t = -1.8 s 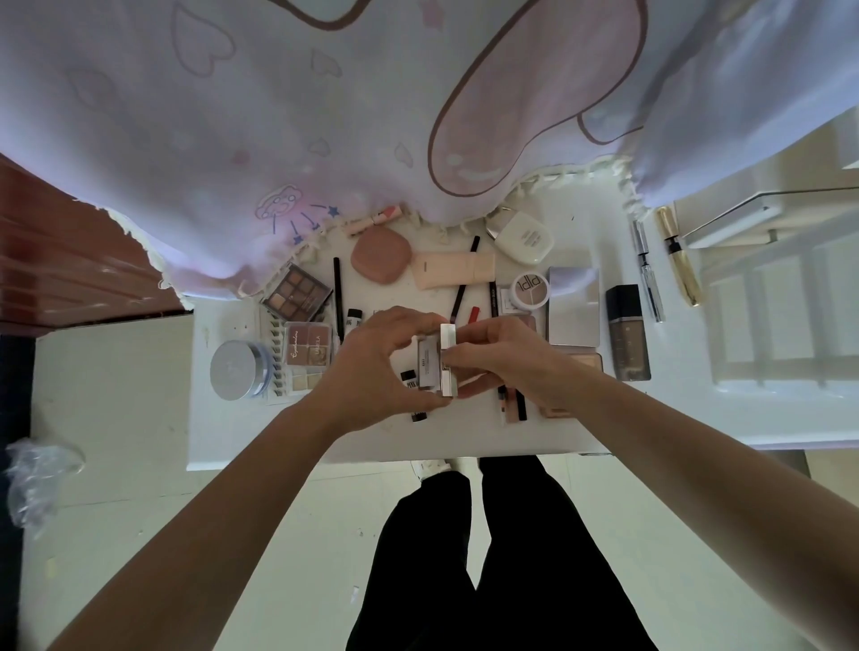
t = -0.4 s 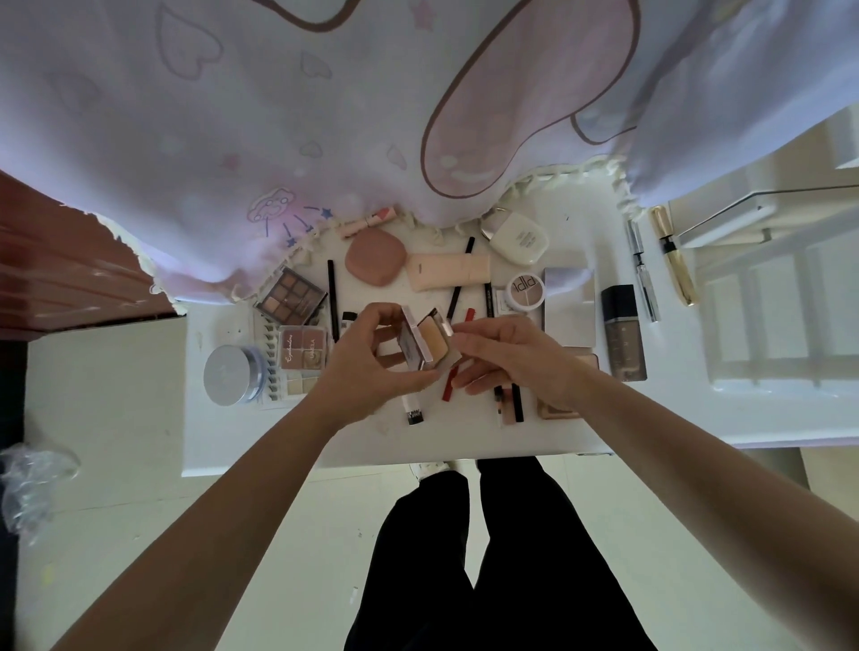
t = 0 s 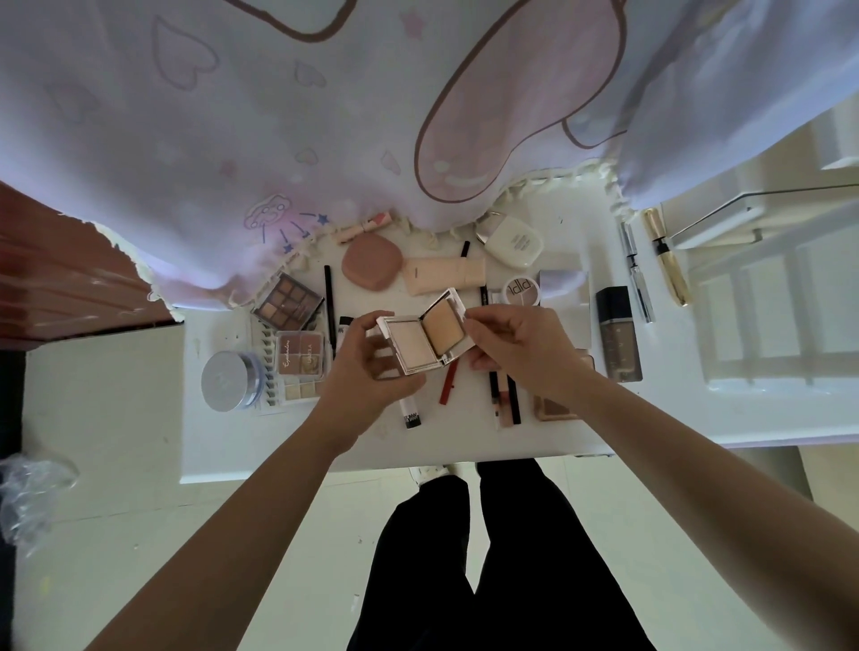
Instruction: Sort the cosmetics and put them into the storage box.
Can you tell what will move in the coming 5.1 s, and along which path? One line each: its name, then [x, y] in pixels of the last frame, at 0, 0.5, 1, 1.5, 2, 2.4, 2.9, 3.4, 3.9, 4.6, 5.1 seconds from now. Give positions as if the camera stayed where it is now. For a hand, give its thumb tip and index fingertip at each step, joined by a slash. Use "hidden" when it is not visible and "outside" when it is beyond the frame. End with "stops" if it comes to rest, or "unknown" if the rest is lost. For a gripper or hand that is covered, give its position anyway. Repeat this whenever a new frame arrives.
silver hinged powder compact: [425, 334] [443, 335] [474, 343] [544, 345] [564, 269] [553, 266] [597, 269] stops
brown foundation bottle with black cap: [619, 334] [619, 334] [619, 334] [619, 334] [613, 353] [571, 369] stops
tan eyeshadow palette: [560, 392] [560, 392] [560, 392] [560, 392] [559, 389] [523, 394] stops
mirrored rectangular case: [564, 301] [564, 301] [564, 301] [564, 301] [550, 301] [541, 300] [530, 300] [524, 306] [535, 301] stops
small round concealer pot: [521, 294] [521, 294] [521, 294] [521, 294] [521, 294] [521, 294] [521, 294] [521, 294] [521, 294] [506, 275] [473, 297]
dusty pink lip tint tube: hidden hidden hidden hidden hidden hidden [491, 337] [491, 337] hidden hidden [367, 318]
peach cosmetic tube: [444, 274] [444, 274] [444, 274] [444, 274] [444, 274] [444, 274] [444, 274] [444, 274] [444, 274] [444, 274] [425, 273]
red lip pencil: [450, 376] [450, 376] [450, 376] [450, 376] [439, 347] [433, 333] [390, 360] stops
thin black eyeliner pencil: [463, 255] [463, 255] [463, 255] [463, 255] [463, 255] [450, 293] [451, 285] stops
long black makeup pencil: [493, 383] [493, 383] [493, 383] [493, 383] [493, 383] [493, 383] [493, 383] [493, 383] [462, 355] [422, 317] [417, 357]
left hand: [425, 383]/[399, 320] [412, 371]/[413, 331] [422, 357]/[439, 345] [497, 377]/[513, 363] [546, 315]/[554, 304] [539, 313]/[549, 300] [584, 314]/[587, 305] [576, 307]/[593, 316] [503, 333]/[488, 310] [443, 340]/[421, 365] [358, 315]/[375, 316]
right hand: [472, 326]/[461, 325] [502, 309]/[487, 293] [506, 330]/[507, 321] [598, 313]/[595, 302] [601, 356]/[611, 318] [574, 366]/[571, 331] [646, 313]/[666, 288] [657, 315]/[666, 302] [611, 339]/[613, 321] [503, 315]/[505, 283] [473, 344]/[472, 308]

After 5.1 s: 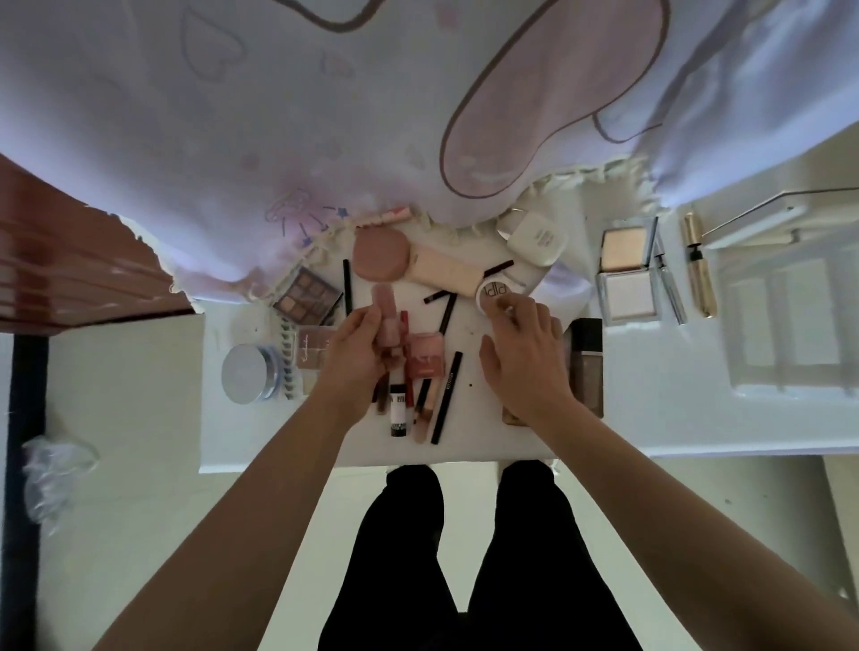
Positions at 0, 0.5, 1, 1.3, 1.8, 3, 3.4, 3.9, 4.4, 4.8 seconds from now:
beige concealer tube with black cap: [373, 374] [373, 374] [375, 358] [376, 349] [382, 308] [448, 311] [449, 310] [449, 310] [512, 308] [593, 352]
dusty pink lip tint tube: [387, 315] [364, 312] [394, 296] stops
left hand: [377, 311]/[394, 313] [377, 303]/[359, 310] [377, 378]/[365, 372] [379, 362]/[371, 345] [378, 311]/[373, 275] [415, 284]/[418, 285] [404, 282]/[409, 284] [400, 282]/[404, 286] [475, 299]/[476, 299] [583, 377]/[582, 351]
right hand: [493, 343]/[492, 306] [454, 356]/[450, 349] [449, 351]/[446, 336] [455, 342]/[451, 328] [441, 335]/[416, 339] [481, 334]/[475, 308] [479, 335]/[481, 293] [506, 306]/[493, 293] [580, 322]/[581, 285] [675, 330]/[674, 303]

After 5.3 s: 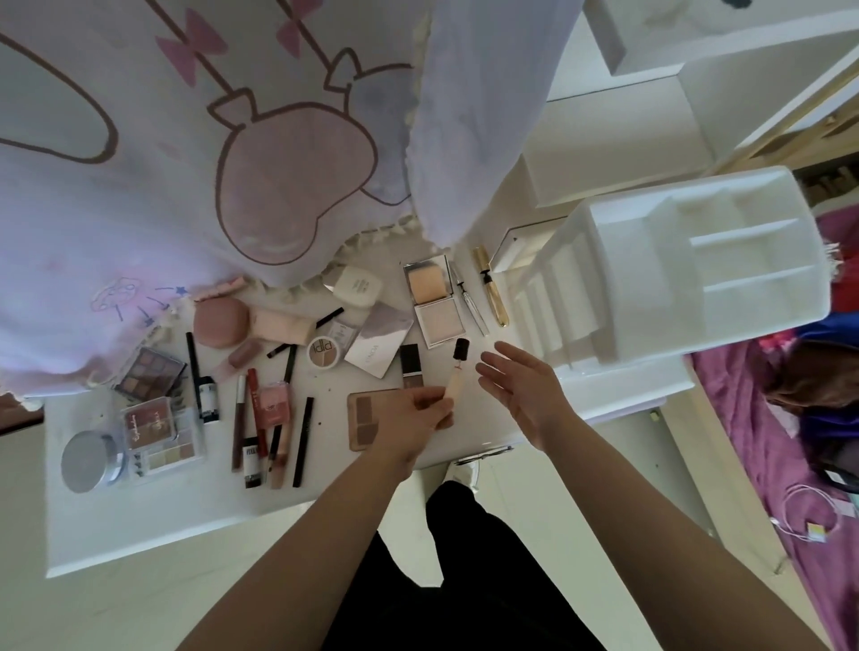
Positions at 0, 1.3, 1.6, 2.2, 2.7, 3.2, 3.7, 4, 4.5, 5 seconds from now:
tan eyeshadow palette: [376, 419] [366, 421] [319, 423] [290, 428] [282, 430] stops
small round concealer pot: [323, 352] [323, 352] [323, 352] [334, 386] [336, 385] [293, 382] [257, 380] [259, 388] [254, 392] [261, 400]
beige concealer tube with black cap: [455, 372] [493, 362] stops
square pink blush case: [274, 405] [274, 405] [261, 400] [249, 389] stops
red lip pencil: [256, 409] [256, 409] [256, 409] [216, 406] [206, 407] stops
thick black makeup pencil: [303, 442] [308, 413] hidden hidden hidden [224, 491] stops
long black makeup pencil: [283, 401] [283, 401] [276, 372] [240, 393] hidden hidden hidden hidden hidden hidden
left hand: [448, 404]/[452, 397] [356, 457]/[363, 429] [307, 460]/[315, 440] [272, 473]/[284, 439] [291, 422]/[274, 374] [290, 405]/[282, 360] [230, 379]/[262, 367] [228, 397]/[277, 378] [223, 395]/[270, 384] [235, 406]/[279, 385]
right hand: [490, 359]/[491, 347] [437, 387]/[432, 376] [380, 386]/[375, 366] [337, 399]/[331, 381] [330, 384]/[329, 392] [292, 371]/[294, 390] [268, 394]/[275, 346] [254, 417]/[256, 353] [248, 428]/[269, 346] [264, 435]/[252, 360]

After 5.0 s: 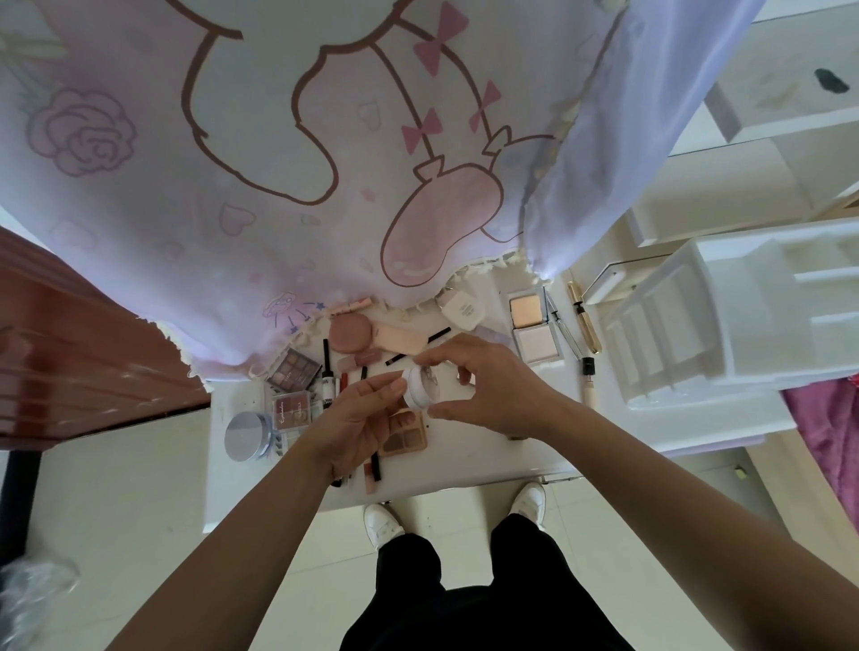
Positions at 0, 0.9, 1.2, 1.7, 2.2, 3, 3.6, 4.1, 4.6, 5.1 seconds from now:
small round concealer pot: [420, 385] [415, 398] [443, 399] [507, 389] [563, 393] stops
small clear square powder case: [447, 351] [447, 351] [447, 351] [447, 351] [447, 351] [442, 361] [452, 367] [439, 405] [445, 396] [429, 381]
left hand: [409, 385]/[426, 378] [399, 396]/[420, 394] [428, 395]/[447, 396] [473, 394]/[486, 396] [464, 415]/[464, 395] [373, 442]/[378, 427] [374, 413]/[377, 410] [377, 398]/[377, 389] [378, 398]/[376, 385] [412, 366]/[421, 373]
right hand: [423, 412]/[415, 353] [464, 410]/[474, 373] [449, 426]/[456, 375] [502, 408]/[515, 376] [553, 407]/[560, 395] [447, 369]/[449, 361] [461, 364]/[440, 370] [448, 395]/[456, 380] [439, 408]/[445, 382] [429, 399]/[428, 366]

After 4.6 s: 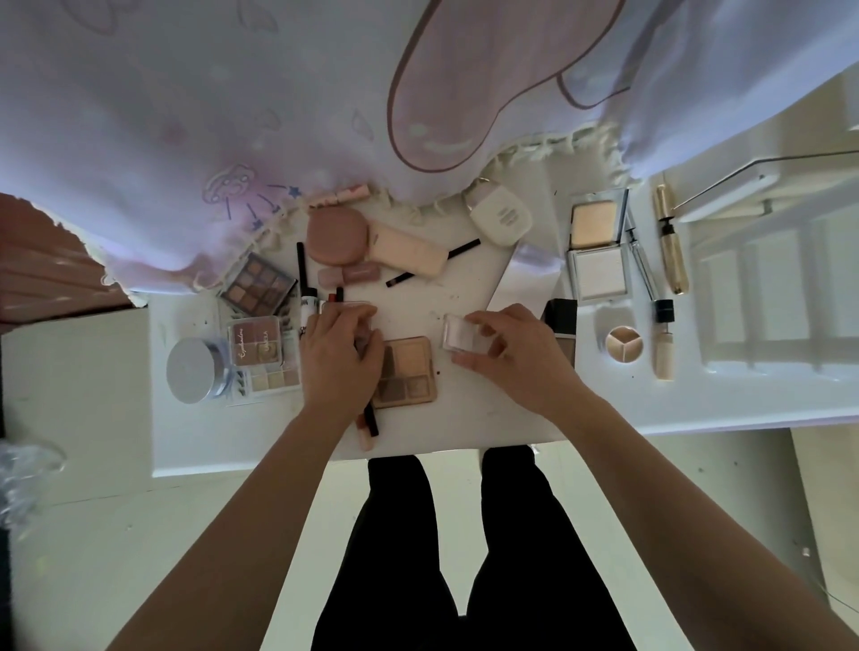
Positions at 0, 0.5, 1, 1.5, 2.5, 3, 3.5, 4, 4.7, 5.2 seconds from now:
brown foundation bottle with black cap: [561, 336] [561, 336] [561, 336] [561, 336] [561, 336] [561, 336] [561, 336] [561, 336] [561, 336] [537, 350]
mirrored rectangular case: [526, 285] [526, 285] [526, 285] [526, 285] [526, 285] [526, 285] hidden hidden [520, 290] [481, 297]
small clear square powder case: [464, 336] [448, 319] [444, 301] [471, 311] [445, 284] [437, 287] [442, 291] [435, 305] [465, 273] [397, 248]
peach cosmetic tube: [408, 251] [408, 251] [408, 251] [408, 251] [408, 251] [408, 251] [408, 251] [408, 251] [408, 251] [403, 269]
white rounded cosmetic bottle: [499, 213] [499, 213] [499, 213] [499, 213] [499, 213] [499, 213] [499, 213] [499, 213] [499, 213] [439, 223]
thin black eyeliner pencil: [434, 263] [434, 263] [434, 263] [434, 263] [434, 263] [434, 263] [434, 263] [434, 263] [434, 263] [419, 307]
left hand: [374, 335]/[373, 314] [429, 302]/[439, 308] [418, 308]/[426, 295] [405, 303]/[416, 280] [428, 269]/[443, 283] [430, 280]/[444, 286] [430, 290]/[439, 299] [427, 297]/[451, 303] [446, 273]/[451, 275] [379, 251]/[384, 257]
right hand: [458, 355]/[467, 318] [448, 347]/[449, 299] [441, 331]/[452, 286] [463, 323]/[499, 327] [457, 315]/[459, 276] [447, 314]/[470, 293] [438, 316]/[468, 284] [466, 267]/[460, 255] [515, 268]/[531, 220] [423, 319]/[432, 282]

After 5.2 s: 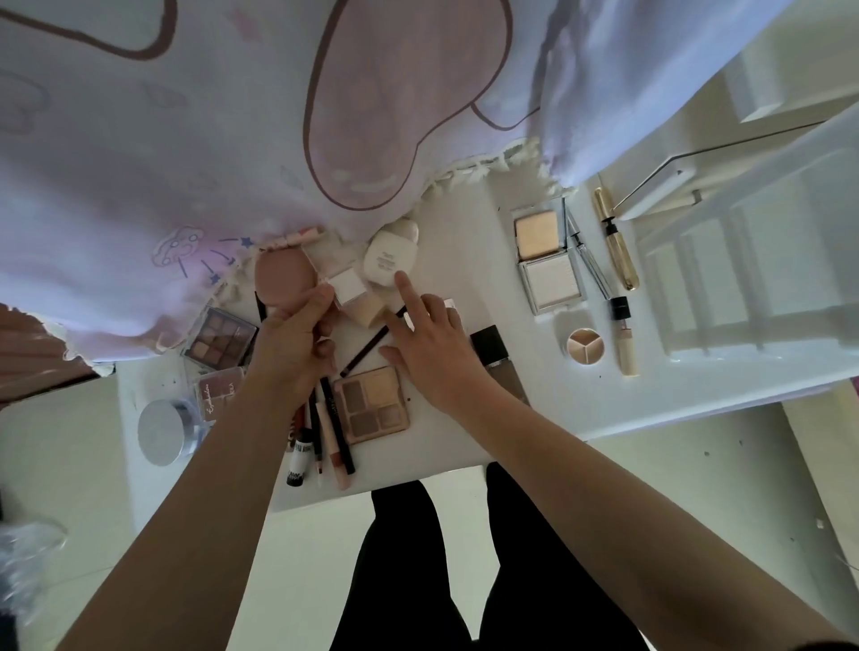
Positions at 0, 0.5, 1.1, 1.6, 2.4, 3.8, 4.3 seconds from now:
silver hinged powder compact: [545, 258] [545, 258] [545, 258] [543, 234] [529, 234] stops
brown foundation bottle with black cap: [499, 365] [471, 354] [480, 387] stops
mirrored rectangular case: [442, 319] [434, 353] [434, 353] [434, 353] [423, 347] [399, 338] [386, 326]
small clear square powder case: [346, 286] [379, 290] [490, 277] [498, 273] [483, 274] stops
peach cosmetic tube: [360, 303] [348, 288] stops
left hand: [331, 290]/[337, 296] [365, 289]/[370, 301] [473, 278]/[479, 287] [471, 267]/[477, 285] [324, 357]/[317, 346] [381, 378]/[387, 349] [377, 363]/[358, 309]
right hand: [386, 349]/[392, 311] [453, 356]/[476, 317] [565, 332]/[559, 327] [562, 308]/[558, 300] [395, 343]/[433, 293] [402, 335]/[396, 295] [413, 317]/[403, 296]

